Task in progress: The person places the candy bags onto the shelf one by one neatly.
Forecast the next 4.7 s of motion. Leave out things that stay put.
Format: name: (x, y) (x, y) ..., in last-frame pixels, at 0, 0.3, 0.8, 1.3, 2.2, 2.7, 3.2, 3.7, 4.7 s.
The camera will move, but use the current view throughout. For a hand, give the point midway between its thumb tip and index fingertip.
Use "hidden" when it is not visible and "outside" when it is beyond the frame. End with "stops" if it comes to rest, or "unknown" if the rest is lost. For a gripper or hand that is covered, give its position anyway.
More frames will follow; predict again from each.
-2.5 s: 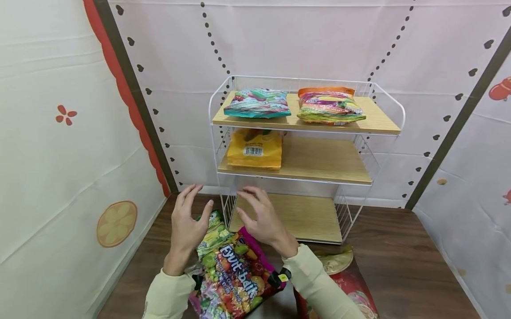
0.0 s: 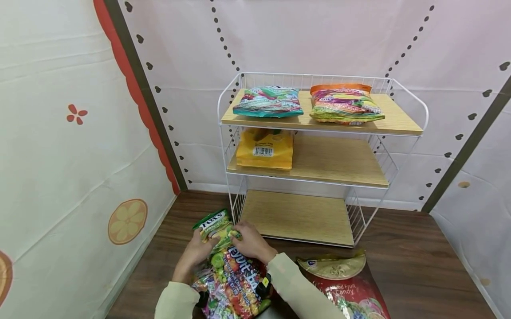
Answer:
green Fox's candy bag: (217, 231) (216, 232) (216, 231) (215, 231) (211, 234) (212, 240) (216, 246) (220, 249) (214, 247)
right hand: (221, 231) (220, 235) (220, 237) (219, 239) (212, 245) (209, 240) (211, 234) (215, 228) (218, 227)

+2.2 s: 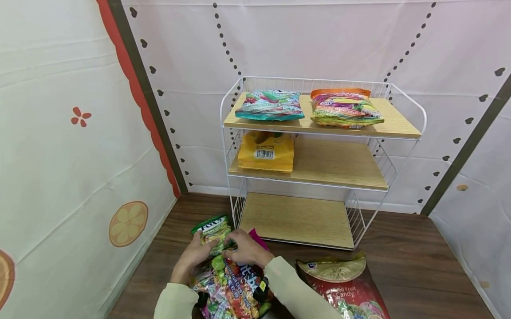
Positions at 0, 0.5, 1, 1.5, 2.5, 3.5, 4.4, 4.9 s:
green Fox's candy bag: (215, 235) (216, 238) (218, 240) (221, 238) (215, 230) (210, 230) (219, 237) (232, 238)
left hand: (199, 232) (196, 231) (199, 232) (202, 234) (198, 226) (191, 221) (202, 223) (212, 227)
right hand: (213, 248) (210, 243) (212, 237) (216, 230) (219, 229) (219, 228) (225, 228) (235, 228)

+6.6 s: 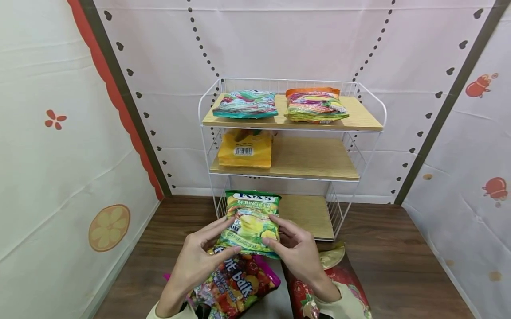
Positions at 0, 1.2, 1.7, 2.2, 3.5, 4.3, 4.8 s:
green Fox's candy bag: (251, 223) (283, 207) (292, 199) (296, 192) (302, 179) (303, 174) (303, 171)
left hand: (228, 231) (258, 217) (267, 208) (273, 200) (279, 187) (279, 185) (280, 181)
right hand: (256, 226) (289, 220) (297, 210) (300, 203) (305, 186) stops

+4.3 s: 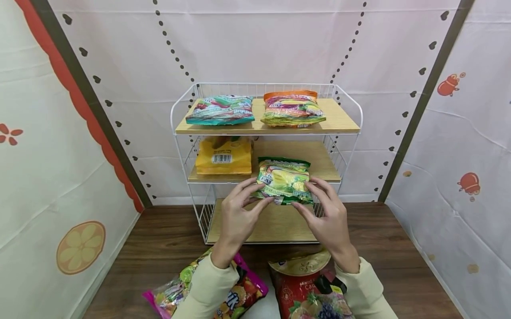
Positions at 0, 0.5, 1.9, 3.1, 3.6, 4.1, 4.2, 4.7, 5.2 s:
green Fox's candy bag: (283, 180) (283, 177) (285, 167) (282, 162) (282, 160) stops
left hand: (259, 192) (260, 188) (261, 180) (259, 182) (260, 181) (262, 180) (263, 180) (261, 186) (242, 197)
right hand: (288, 193) (289, 195) (292, 183) (291, 177) (292, 175) (290, 175) (289, 176) (290, 181) (286, 199)

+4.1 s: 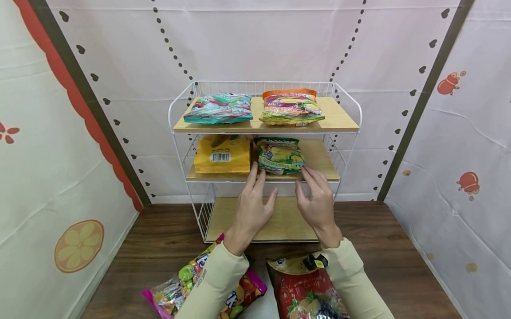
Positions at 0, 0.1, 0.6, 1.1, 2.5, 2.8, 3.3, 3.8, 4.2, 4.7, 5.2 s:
left hand: (261, 179) (261, 179) (260, 185) (241, 196) (183, 235) (177, 244) (174, 251) (174, 256) (175, 268) (181, 278) (186, 278)
right hand: (289, 174) (288, 175) (289, 180) (285, 198) (247, 262) (237, 283) (229, 305) outside outside (223, 302) (224, 297)

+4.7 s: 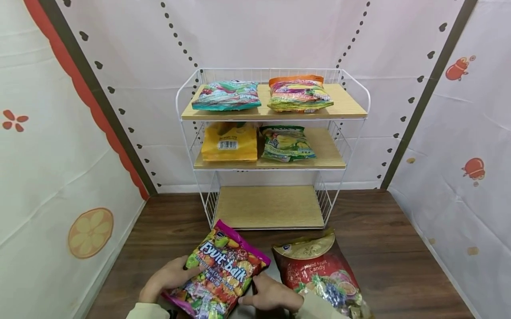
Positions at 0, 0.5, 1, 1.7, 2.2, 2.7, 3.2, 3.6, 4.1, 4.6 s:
magenta Fruit Balls candy bag: (220, 274) (222, 273) (224, 270) (227, 266) (227, 268) (229, 267) (232, 255) (235, 245) (237, 235) (238, 229)
left hand: (190, 263) (195, 263) (197, 263) (200, 265) (201, 269) (203, 273) (206, 259) (206, 248) (208, 242) (211, 235)
right hand: (231, 285) (233, 280) (230, 275) (234, 271) (233, 268) (236, 271) (236, 262) (240, 258) (244, 245) (247, 234)

